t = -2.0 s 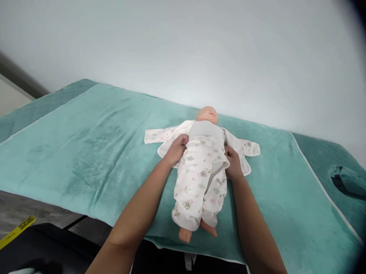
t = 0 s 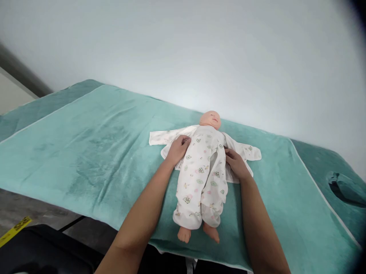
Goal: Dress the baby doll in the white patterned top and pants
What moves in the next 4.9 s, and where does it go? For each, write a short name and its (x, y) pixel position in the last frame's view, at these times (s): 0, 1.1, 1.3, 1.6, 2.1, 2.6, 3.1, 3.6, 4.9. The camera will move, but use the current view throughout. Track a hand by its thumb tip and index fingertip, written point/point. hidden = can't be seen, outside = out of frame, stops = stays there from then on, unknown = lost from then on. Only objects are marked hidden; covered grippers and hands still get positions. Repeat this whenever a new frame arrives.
white patterned baby pants: (201, 172) (204, 171) (204, 172) (204, 171) (204, 171) (204, 170) (207, 173) (207, 175) (206, 194)
left hand: (190, 140)/(192, 140) (198, 143)/(196, 142) (196, 140)/(194, 143) (196, 144)/(193, 141) (191, 143)/(192, 142) (193, 145)/(196, 138) (191, 169)/(189, 168) (195, 231)/(197, 228) (194, 205)/(190, 204)
right hand: (222, 154)/(221, 154) (223, 149)/(222, 146) (223, 148)/(222, 146) (224, 147)/(226, 146) (224, 146)/(224, 148) (221, 148)/(222, 146) (226, 166)/(226, 171) (212, 233)/(218, 218) (217, 145)/(215, 141)

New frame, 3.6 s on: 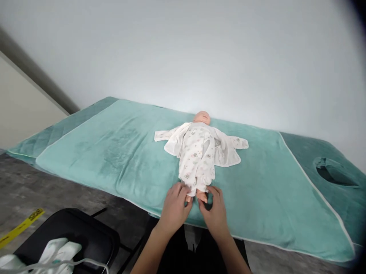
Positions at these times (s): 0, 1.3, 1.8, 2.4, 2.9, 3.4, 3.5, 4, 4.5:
white patterned baby pants: (197, 156) (196, 168) (194, 166) (196, 169) (199, 166) (201, 163) (201, 163) (201, 186) (201, 186)
left hand: (189, 197)/(191, 194) (188, 177)/(185, 178) (178, 174)/(179, 177) (173, 177)/(174, 177) (187, 157)/(192, 153) (189, 157)/(190, 154) (189, 157)/(189, 156) (177, 162)/(181, 164) (174, 149)/(165, 143)
right hand: (203, 198)/(206, 186) (203, 133)/(203, 131) (192, 126)/(195, 127) (207, 130)/(207, 127) (208, 167)/(203, 159) (209, 165)/(207, 156) (209, 165)/(207, 157) (229, 168)/(222, 167) (232, 151)/(232, 151)

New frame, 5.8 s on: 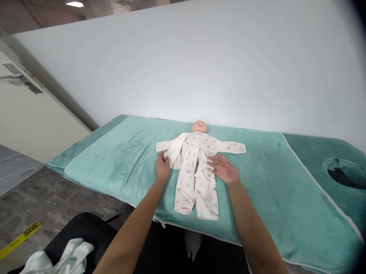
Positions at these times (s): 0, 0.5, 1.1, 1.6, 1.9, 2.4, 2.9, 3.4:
left hand: (166, 157)/(164, 153) (205, 174)/(211, 173) (196, 166)/(197, 160) (174, 158)/(175, 159) (160, 146)/(157, 149) (155, 140)/(155, 142) (174, 164)/(174, 159) (176, 171)/(181, 168)
right hand: (225, 161)/(215, 156) (224, 156)/(222, 154) (203, 166)/(202, 161) (216, 159)/(212, 157) (243, 148)/(245, 151) (245, 146)/(247, 150) (213, 170)/(212, 161) (216, 167)/(213, 167)

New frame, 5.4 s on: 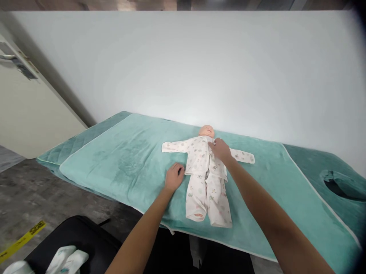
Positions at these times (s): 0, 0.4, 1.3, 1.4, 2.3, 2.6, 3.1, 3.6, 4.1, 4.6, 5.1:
left hand: (183, 169)/(184, 171) (182, 168)/(184, 171) (181, 173)/(183, 174) (183, 184)/(184, 182) (195, 231)/(200, 225) (203, 241)/(210, 238) (211, 232)/(212, 222) (207, 208)/(211, 209) (207, 137)/(207, 138) (207, 135)/(205, 138) (208, 134)/(209, 135)

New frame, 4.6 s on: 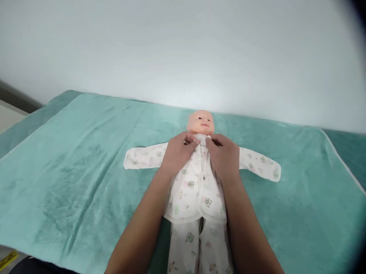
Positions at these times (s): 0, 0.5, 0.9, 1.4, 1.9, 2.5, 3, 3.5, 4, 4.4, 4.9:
left hand: (199, 141)/(197, 144) (201, 139)/(204, 139) (201, 141)/(204, 137) (200, 139)/(205, 135) (199, 141)/(203, 135) (200, 141)/(203, 138) (202, 141)/(203, 139) (203, 145)/(203, 143) (197, 143)/(198, 141) (195, 143)/(201, 143) (196, 161)/(197, 166)
right hand: (209, 140)/(206, 144) (208, 143)/(207, 144) (206, 145)/(205, 144) (200, 150)/(194, 149) (203, 147)/(204, 142) (204, 148)/(201, 144) (206, 146)/(203, 145) (207, 146)/(207, 143) (204, 147)/(209, 153) (202, 169)/(208, 168) (204, 166)/(209, 171)

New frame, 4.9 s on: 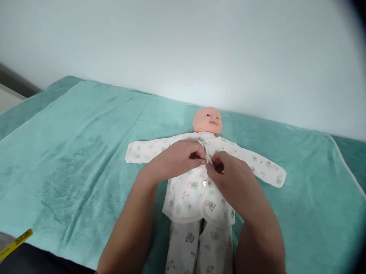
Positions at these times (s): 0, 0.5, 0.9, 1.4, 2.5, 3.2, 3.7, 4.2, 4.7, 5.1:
left hand: (203, 161)/(204, 165) (203, 160)/(205, 162) (207, 161)/(209, 159) (207, 159)/(204, 160) (208, 158)/(206, 152) (210, 157)/(209, 152) (210, 159)/(210, 154) stops
right hand: (211, 166)/(216, 172) (213, 156)/(211, 163) (214, 156)/(214, 162) (213, 163)/(213, 156) (212, 163)/(213, 155) (211, 158)/(213, 155) stops

